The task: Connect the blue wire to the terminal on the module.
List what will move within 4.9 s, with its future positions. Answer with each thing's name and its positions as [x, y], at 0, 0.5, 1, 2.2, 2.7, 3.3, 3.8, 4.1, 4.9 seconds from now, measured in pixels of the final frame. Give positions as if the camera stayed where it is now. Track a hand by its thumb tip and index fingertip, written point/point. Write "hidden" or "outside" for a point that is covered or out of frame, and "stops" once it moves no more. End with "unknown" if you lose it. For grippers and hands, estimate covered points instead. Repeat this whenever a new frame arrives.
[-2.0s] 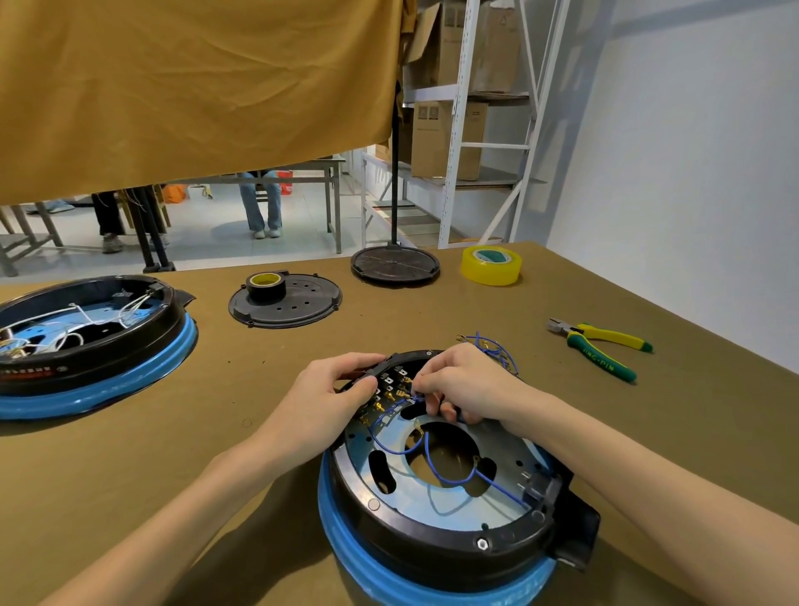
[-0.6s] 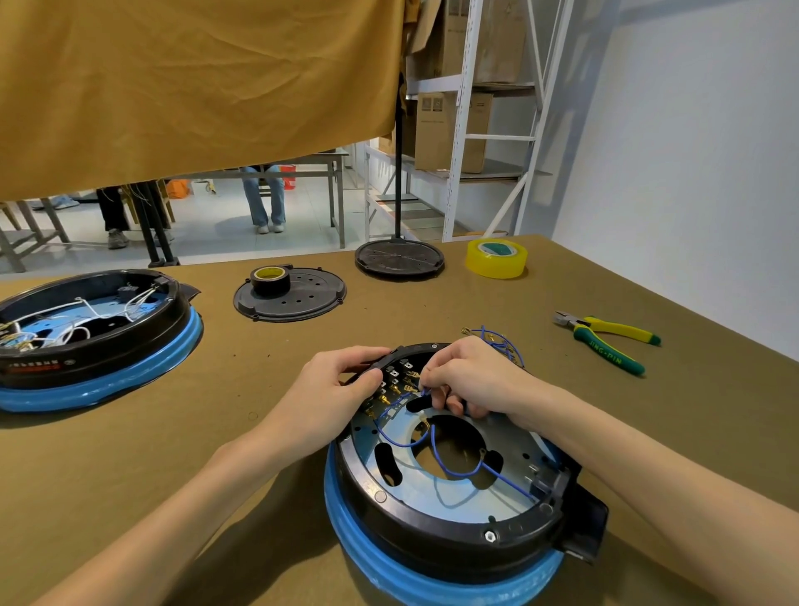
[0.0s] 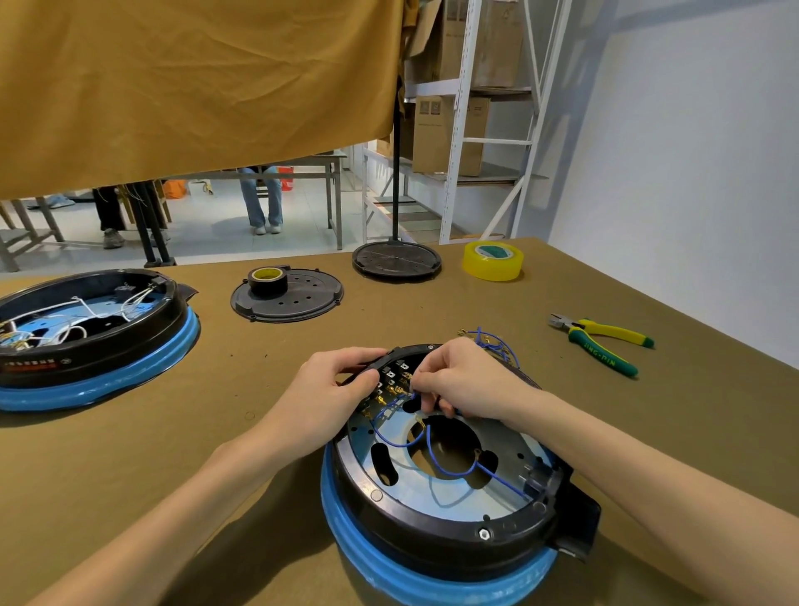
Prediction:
left hand: [373, 366]/[388, 344] [373, 366]/[391, 345] [373, 367]/[391, 347] [372, 367]/[380, 356] [372, 367]/[380, 356] [371, 369]/[381, 359] [371, 370]/[383, 359] [374, 367]/[391, 346] [372, 369]/[391, 352]
right hand: [413, 379]/[412, 398] [407, 377]/[410, 389] [406, 377]/[405, 387] [393, 384]/[401, 390] [391, 382]/[399, 387] [386, 379]/[400, 390] [384, 377]/[397, 380] [404, 369]/[415, 374] [406, 365]/[412, 381]

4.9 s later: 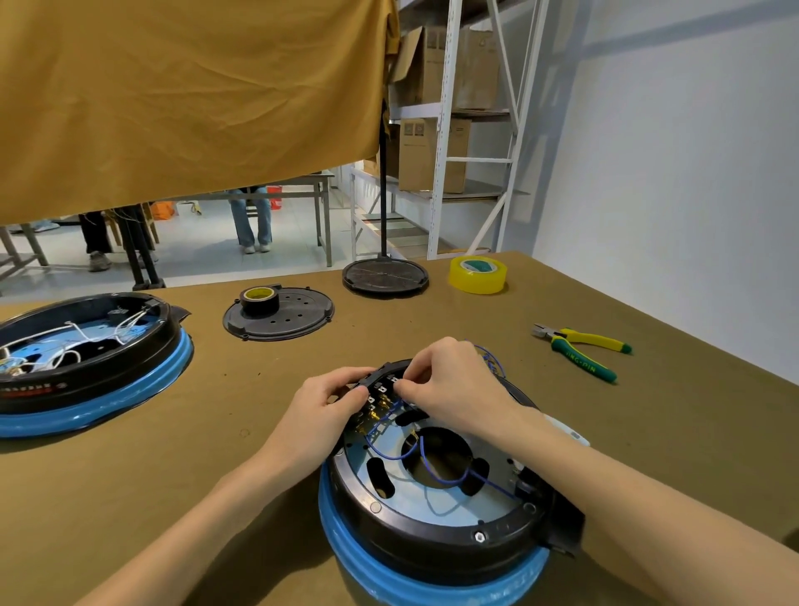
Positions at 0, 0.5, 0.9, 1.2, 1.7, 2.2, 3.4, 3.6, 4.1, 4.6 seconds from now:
short blue wire with brass terminals: [407, 404] [431, 405] stops
short blue wire with brass terminals: hidden [475, 349] [481, 341] [490, 341] [488, 337] [497, 321] [444, 423] [432, 402] [399, 411] [383, 415]
right hand: [396, 378]/[402, 393] [473, 357]/[466, 358] [472, 334]/[467, 336] [471, 319]/[467, 321] [473, 316]/[469, 313] [480, 300]/[467, 294] [393, 386]/[392, 401] [392, 373]/[388, 388] [389, 401]/[391, 412] [376, 401]/[376, 409]

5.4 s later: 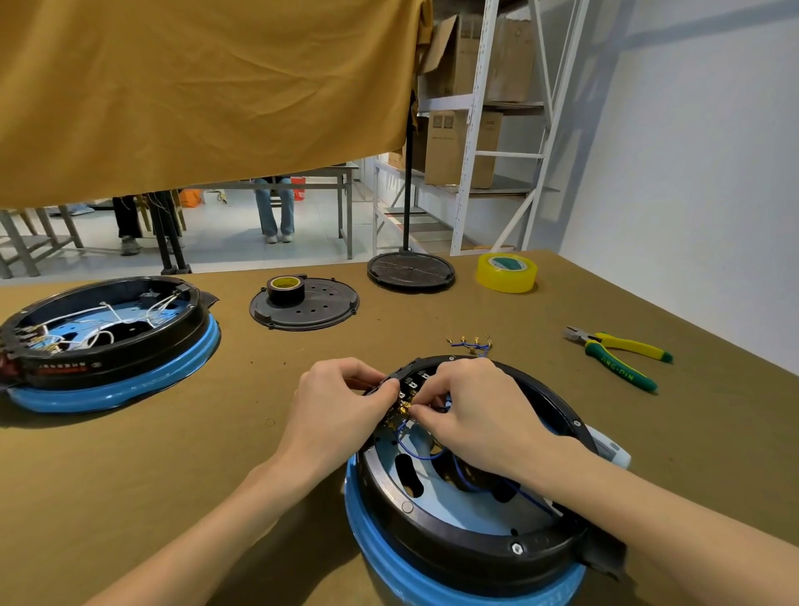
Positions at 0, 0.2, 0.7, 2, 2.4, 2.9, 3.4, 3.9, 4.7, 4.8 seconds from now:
short blue wire with brass terminals: [411, 412] [409, 413] [406, 411] [462, 408] [459, 411] [412, 413] [408, 412] [425, 410] [453, 408] [462, 404]
left hand: [394, 378]/[391, 377] [392, 378]/[392, 379] [391, 379]/[390, 378] [411, 391]/[391, 378] [411, 390]/[392, 380] [391, 375]/[393, 381] [391, 377]/[394, 384] [389, 377]/[393, 385] [398, 378]/[395, 369] [409, 388]/[415, 365]
right hand: [407, 400]/[406, 405] [406, 399]/[407, 406] [402, 397]/[406, 405] [470, 391]/[480, 395] [474, 414]/[477, 419] [405, 406]/[416, 414] [401, 399]/[406, 408] [401, 397]/[407, 406] [452, 407]/[461, 425] [467, 418]/[469, 421]

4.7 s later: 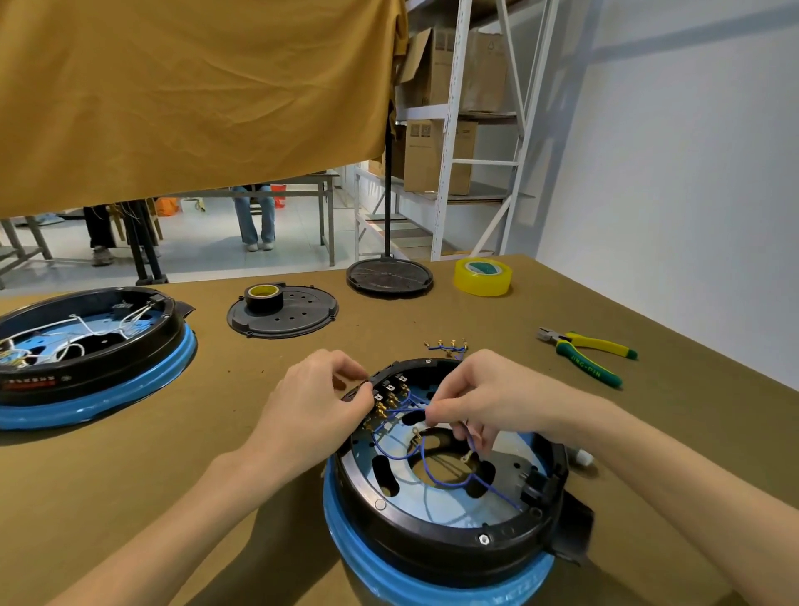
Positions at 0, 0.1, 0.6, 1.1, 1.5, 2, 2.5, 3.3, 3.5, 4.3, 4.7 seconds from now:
short blue wire with brass terminals: [427, 409] [436, 405] [437, 432] [439, 430] [441, 430] [442, 435] [441, 437] [446, 427] stops
short blue wire with brass terminals: hidden hidden hidden hidden hidden hidden hidden hidden [460, 349] [465, 350] [505, 349]
left hand: [374, 381]/[371, 373] [384, 391]/[389, 368] [406, 410]/[414, 407] [403, 407]/[412, 409] [406, 412]/[415, 409] [407, 411]/[418, 407] [406, 410]/[413, 408] [408, 415]/[419, 392] [384, 375]/[394, 349] [368, 384]/[390, 366] [370, 385]/[390, 367]
right hand: [426, 408]/[435, 425] [440, 418]/[442, 421] [457, 442]/[456, 449] [459, 438]/[467, 448] [474, 444]/[468, 442] [478, 457]/[460, 443] [486, 447]/[465, 447] [447, 399]/[449, 401] [460, 339]/[457, 349] [468, 363]/[474, 369] [498, 346]/[494, 351]

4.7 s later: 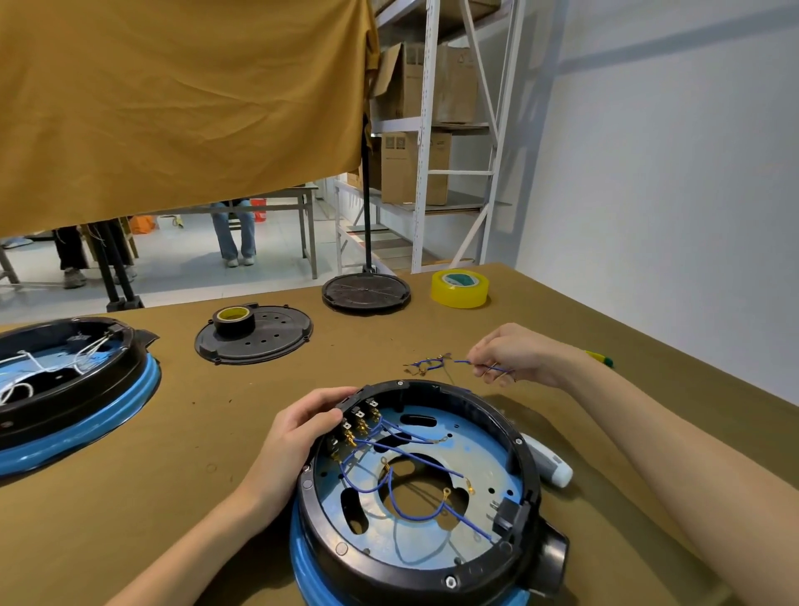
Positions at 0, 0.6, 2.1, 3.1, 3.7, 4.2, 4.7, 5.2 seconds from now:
short blue wire with brass terminals: [481, 365] [433, 373] [354, 462] [348, 475] [345, 475] [343, 465] hidden hidden
left hand: [339, 412]/[360, 392] [339, 413]/[359, 394] [325, 407]/[346, 401] [324, 406]/[346, 401] [325, 405]/[346, 400] [324, 406]/[346, 400] [322, 404]/[352, 416] [323, 423]/[341, 391]
right hand: [473, 362]/[469, 367] [399, 358]/[387, 366] [348, 441]/[361, 454] [335, 449]/[352, 463] [336, 450]/[352, 462] [331, 443]/[346, 447] [328, 434]/[346, 442] [334, 433]/[349, 442]

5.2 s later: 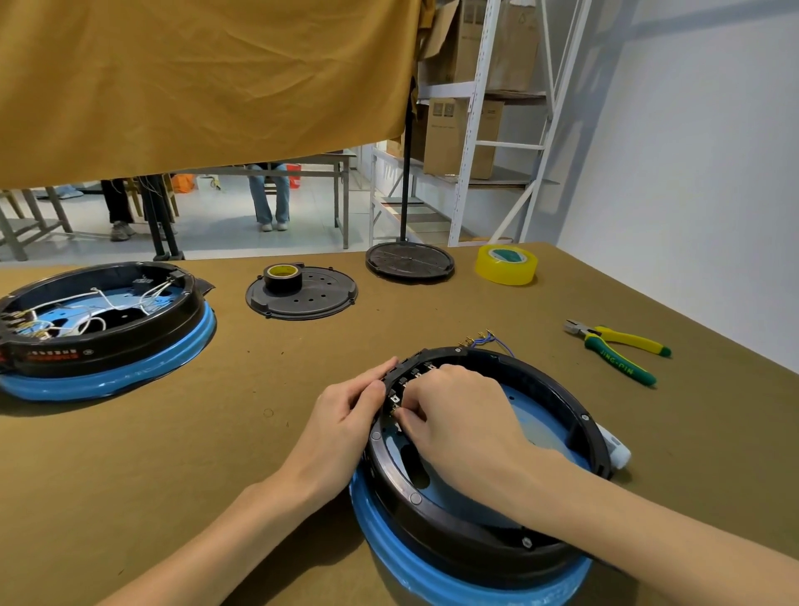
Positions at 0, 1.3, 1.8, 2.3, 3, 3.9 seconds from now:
round black and blue module housing: [477, 470] [479, 471] [484, 471] [466, 469] [453, 461] [447, 463]
short blue wire with brass terminals: hidden [418, 415] [419, 395] [463, 430] [515, 448] [520, 434]
left hand: [385, 379]/[397, 351] [388, 373]/[403, 348] [410, 347]/[419, 364] [478, 388]/[485, 405] [542, 448]/[545, 457] [548, 437]/[552, 445]
right hand: [393, 391]/[405, 401] [418, 386]/[413, 394] [465, 355]/[458, 351] [499, 350]/[533, 391] [477, 342]/[498, 382] [489, 335]/[500, 381]

